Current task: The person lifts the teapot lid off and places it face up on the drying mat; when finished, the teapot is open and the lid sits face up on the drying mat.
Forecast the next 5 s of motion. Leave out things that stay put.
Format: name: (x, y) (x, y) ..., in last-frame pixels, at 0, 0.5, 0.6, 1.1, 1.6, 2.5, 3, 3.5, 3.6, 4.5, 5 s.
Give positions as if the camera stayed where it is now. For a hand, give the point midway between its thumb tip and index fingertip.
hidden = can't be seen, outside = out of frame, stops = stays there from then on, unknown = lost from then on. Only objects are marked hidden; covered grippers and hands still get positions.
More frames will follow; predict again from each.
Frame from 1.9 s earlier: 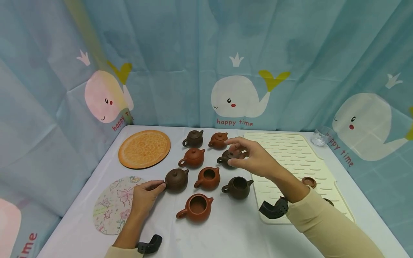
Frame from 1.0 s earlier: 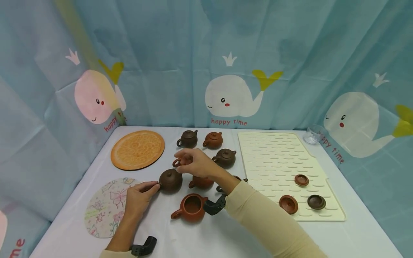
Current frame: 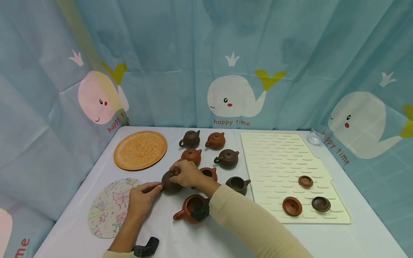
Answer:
dark brown teapot lid: (170, 177) (169, 176) (169, 174) (171, 166) (188, 156) (225, 154) (251, 154) (267, 161) (268, 164) (277, 179) (279, 182)
right hand: (165, 177) (165, 174) (165, 173) (171, 168) (186, 154) (219, 155) (246, 156) (261, 163) (264, 165) (273, 181) (273, 184)

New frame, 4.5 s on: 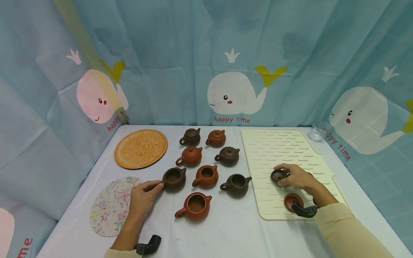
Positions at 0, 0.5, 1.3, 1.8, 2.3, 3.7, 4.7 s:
dark brown teapot lid: (228, 151) (228, 151) (228, 151) (228, 151) (228, 151) (228, 151) (235, 142)
left hand: (157, 184) (157, 184) (151, 166) (192, 139) (214, 141) (217, 156) (216, 156)
right hand: (274, 178) (275, 181) (285, 157) (267, 139) (237, 140) (225, 151) (234, 142)

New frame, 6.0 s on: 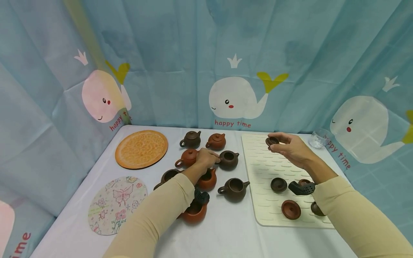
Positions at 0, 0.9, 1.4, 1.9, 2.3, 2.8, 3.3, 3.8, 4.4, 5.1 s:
dark brown teapot lid: (272, 141) (297, 156) (303, 163) (304, 169) stops
left hand: (216, 160) (216, 160) (216, 160) (216, 160) (215, 160) (215, 157) (210, 147) (190, 140) (179, 147) (175, 158)
right hand: (267, 142) (292, 156) (297, 165) (301, 172) (300, 172) (305, 167) (303, 158) (301, 150) (284, 147) (252, 141)

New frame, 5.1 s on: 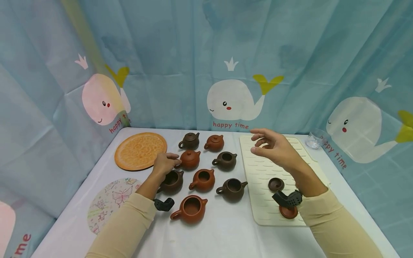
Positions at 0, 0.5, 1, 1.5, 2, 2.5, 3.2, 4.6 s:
red clay teapot lid: (189, 155) (189, 155) (189, 155) (189, 155) (188, 155) (187, 155) (187, 154) (197, 146)
right hand: (248, 141) (222, 140) (202, 145) (190, 150) (184, 152) (183, 154) (184, 151) (187, 146)

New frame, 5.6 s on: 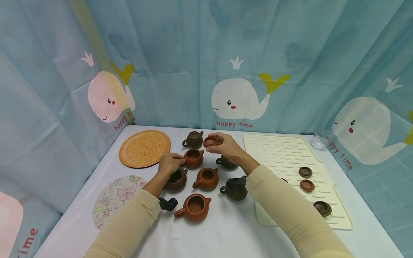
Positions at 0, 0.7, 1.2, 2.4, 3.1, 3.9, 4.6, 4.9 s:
red clay teapot lid: (211, 142) (233, 142) (252, 145) (274, 164) stops
left hand: (179, 160) (179, 160) (179, 160) (179, 160) (180, 154) (201, 137) (207, 139) (208, 141)
right hand: (203, 143) (225, 143) (245, 147) (269, 164) (273, 163) (252, 136) (225, 131) (218, 134)

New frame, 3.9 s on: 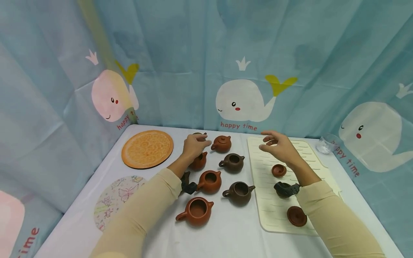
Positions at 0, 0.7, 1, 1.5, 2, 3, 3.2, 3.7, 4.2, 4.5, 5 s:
red clay teapot lid: (222, 140) (222, 140) (222, 140) (221, 139) (221, 139) (224, 137) (226, 135) (226, 134) (230, 135) (234, 134) (247, 132)
left hand: (205, 139) (210, 140) (211, 143) stops
right hand: (257, 140) (229, 134) (222, 137) (219, 138) (218, 138) (225, 133) (224, 132) (220, 132) (224, 136) (229, 134) (243, 132)

